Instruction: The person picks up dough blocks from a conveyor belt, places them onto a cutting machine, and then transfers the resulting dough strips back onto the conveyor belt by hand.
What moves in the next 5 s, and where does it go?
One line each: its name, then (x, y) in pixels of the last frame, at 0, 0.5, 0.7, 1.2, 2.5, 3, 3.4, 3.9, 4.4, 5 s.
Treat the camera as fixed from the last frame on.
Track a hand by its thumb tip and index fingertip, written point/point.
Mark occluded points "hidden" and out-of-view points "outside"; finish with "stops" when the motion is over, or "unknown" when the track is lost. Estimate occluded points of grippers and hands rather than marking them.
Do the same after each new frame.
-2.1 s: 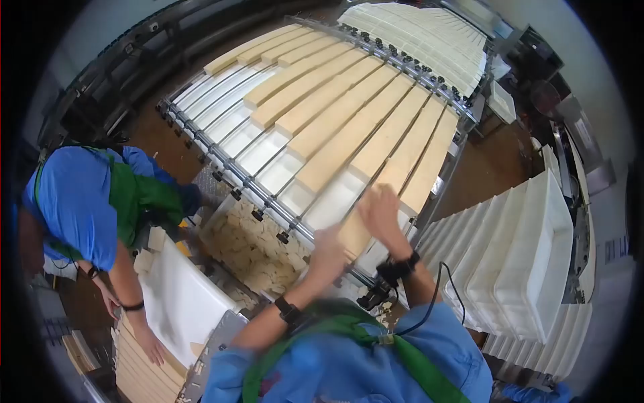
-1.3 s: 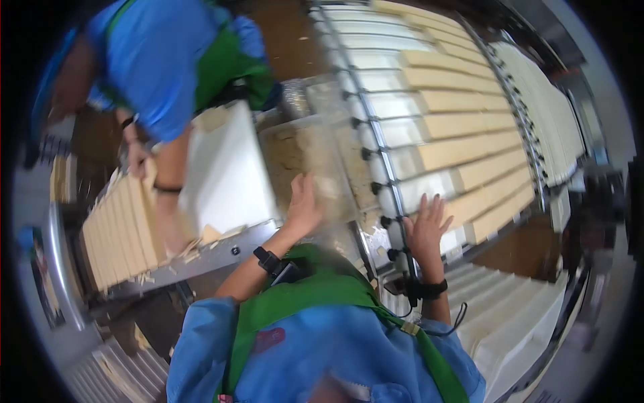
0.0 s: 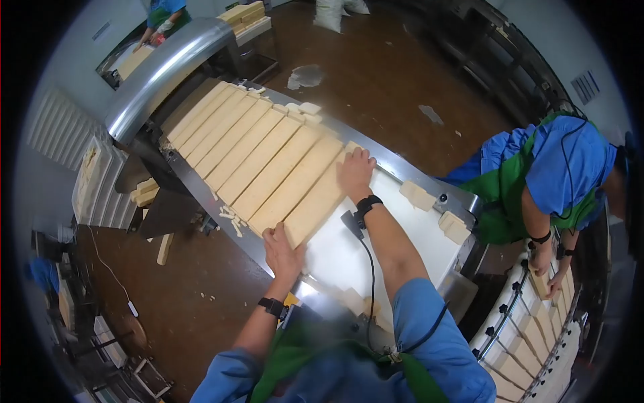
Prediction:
long beige dough block: (320, 199) (394, 257) (420, 284) outside outside outside outside stops
small dough offcut: hidden hidden hidden hidden outside (431, 369) hidden hidden hidden hidden
left hand: (304, 245)/(281, 224) (346, 272)/(348, 240) (352, 276)/(361, 249) outside/(470, 399) outside (427, 365)/(443, 355) (424, 369)/(435, 364) (402, 363)/(415, 362) stops
right hand: (338, 164)/(351, 159) (425, 248)/(436, 252) (431, 273)/(444, 275) outside outside outside outside outside outside outside

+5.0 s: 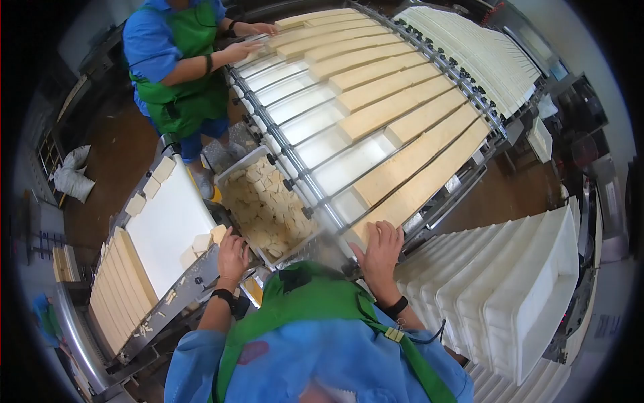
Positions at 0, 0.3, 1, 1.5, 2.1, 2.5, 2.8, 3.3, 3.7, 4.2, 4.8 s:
long beige dough block: hidden hidden hidden hidden (129, 268) (129, 268) (125, 268) (131, 269) (145, 245) (180, 207) (351, 156)
left hand: (246, 246)/(244, 240) (246, 246)/(244, 240) (245, 245)/(242, 240) (244, 245)/(242, 241) (245, 249)/(242, 246) (182, 277)/(170, 274) (150, 296)/(139, 308) (146, 290)/(133, 299) (153, 277)/(136, 276) (174, 244)/(156, 233) (327, 180)/(317, 150)
right hand: (354, 246)/(370, 224) (354, 242)/(370, 222) (356, 240)/(370, 220) (357, 239)/(352, 222) (355, 237)/(348, 215) (294, 230)/(285, 198) (139, 243)/(128, 230) (119, 246)/(117, 237) (141, 211)/(145, 199) (190, 182)/(203, 165) (376, 136)/(391, 136)

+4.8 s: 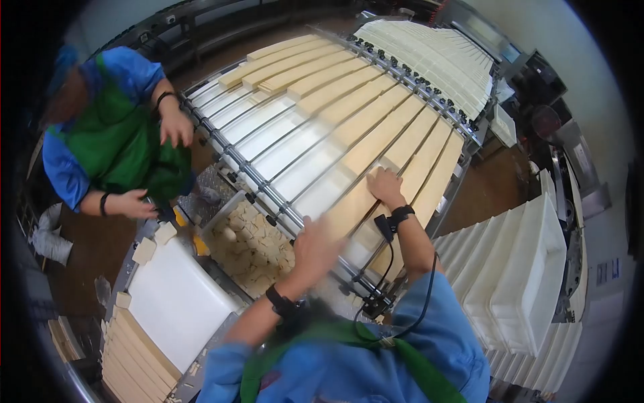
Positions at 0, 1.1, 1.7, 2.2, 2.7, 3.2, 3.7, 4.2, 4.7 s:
long beige dough block: (352, 207) (379, 180) stops
long beige dough block: hidden hidden (134, 359) (138, 353) (145, 337) (159, 312) (220, 197) (288, 145) (287, 142)
left hand: (341, 240)/(325, 211) (245, 268)/(229, 247) (168, 382)/(162, 394) (161, 371)/(152, 381) (165, 360)/(150, 366) (177, 348)/(158, 345) (212, 241)/(187, 221) (263, 159)/(243, 144) (254, 171)/(238, 158)
right hand: (368, 178)/(381, 174) (316, 230)/(314, 203) (138, 351)/(126, 345) (118, 328)/(114, 318) (130, 309)/(127, 294) (153, 287)/(155, 273) (246, 155)/(256, 141) (300, 131)/(315, 122) (262, 169)/(265, 145)

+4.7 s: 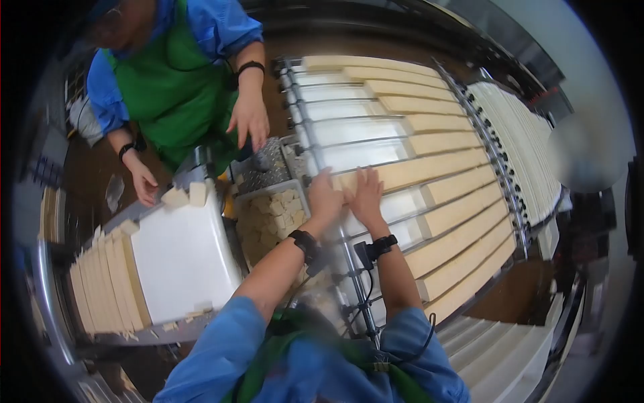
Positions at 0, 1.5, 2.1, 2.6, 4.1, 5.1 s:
long beige dough block: (380, 179) hidden hidden hidden (393, 181) hidden
long beige dough block: hidden (120, 284) (149, 267) (160, 264) (398, 205) hidden
left hand: (335, 189)/(326, 167) (135, 318)/(120, 319) (150, 308)/(130, 300) (165, 303)/(143, 288) (358, 226)/(355, 190) (140, 341)/(129, 344)
right hand: (342, 190)/(357, 168) (114, 253)/(112, 239) (147, 233)/(150, 218) (164, 235)/(170, 224) (360, 225)/(379, 206) (115, 320)/(104, 314)

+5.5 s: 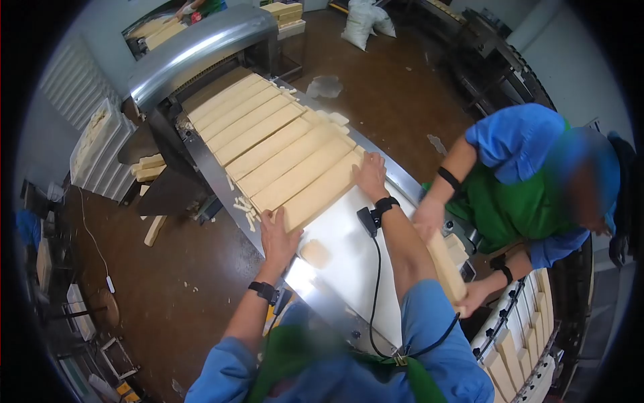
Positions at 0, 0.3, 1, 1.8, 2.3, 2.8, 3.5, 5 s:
long beige dough block: (322, 191) (323, 194) (380, 244) (439, 376) (446, 380) (450, 396) stops
long beige dough block: hidden hidden hidden hidden hidden hidden (317, 187) (423, 299)
left hand: (299, 232)/(281, 207) (302, 229)/(284, 206) (341, 262)/(348, 229) (456, 401)/(478, 385) (471, 394)/(486, 379) (467, 368)/(479, 359) (285, 237)/(263, 218) (374, 294)/(390, 272)
right hand: (353, 166)/(364, 154) (350, 163)/(362, 155) (423, 254)/(434, 254) (488, 401)/(486, 402) (467, 389)/(479, 389) (462, 388)/(478, 386) (349, 204)/(356, 185) (448, 304)/(460, 306)

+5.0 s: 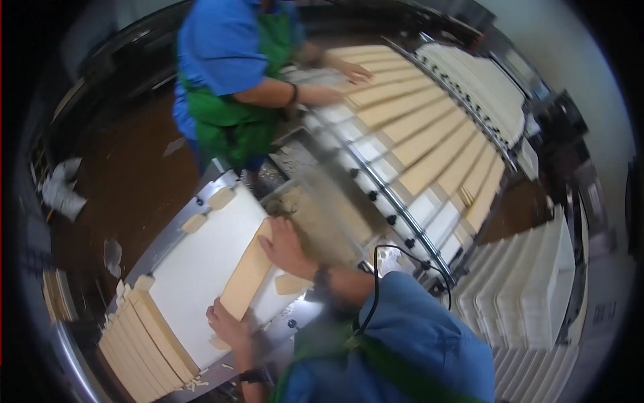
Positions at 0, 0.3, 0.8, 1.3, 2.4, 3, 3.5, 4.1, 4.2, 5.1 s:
long beige dough block: (249, 270) (360, 231) (435, 235) (445, 225) (456, 212) (456, 212) (456, 212) (456, 212) (456, 212) hidden
long beige dough block: hidden hidden hidden hidden (209, 346) (209, 346) (209, 346) (209, 346) (209, 346) (160, 346)
left hand: (244, 313)/(220, 298) (342, 263)/(331, 235) (444, 257)/(440, 232) (451, 238)/(447, 218) (349, 267)/(345, 254) (358, 282)/(356, 273) (361, 283)/(356, 275) (358, 282)/(351, 277) (360, 282)/(352, 278) (201, 363)/(186, 377)
right hand: (260, 237)/(269, 218) (414, 193)/(421, 187) (452, 200)/(457, 205) (462, 204)/(471, 199) (441, 242)/(441, 239) (440, 243)/(443, 234) (441, 245)/(437, 239) (435, 240)/(433, 219) (432, 242)/(430, 222) (164, 319)/(151, 304)

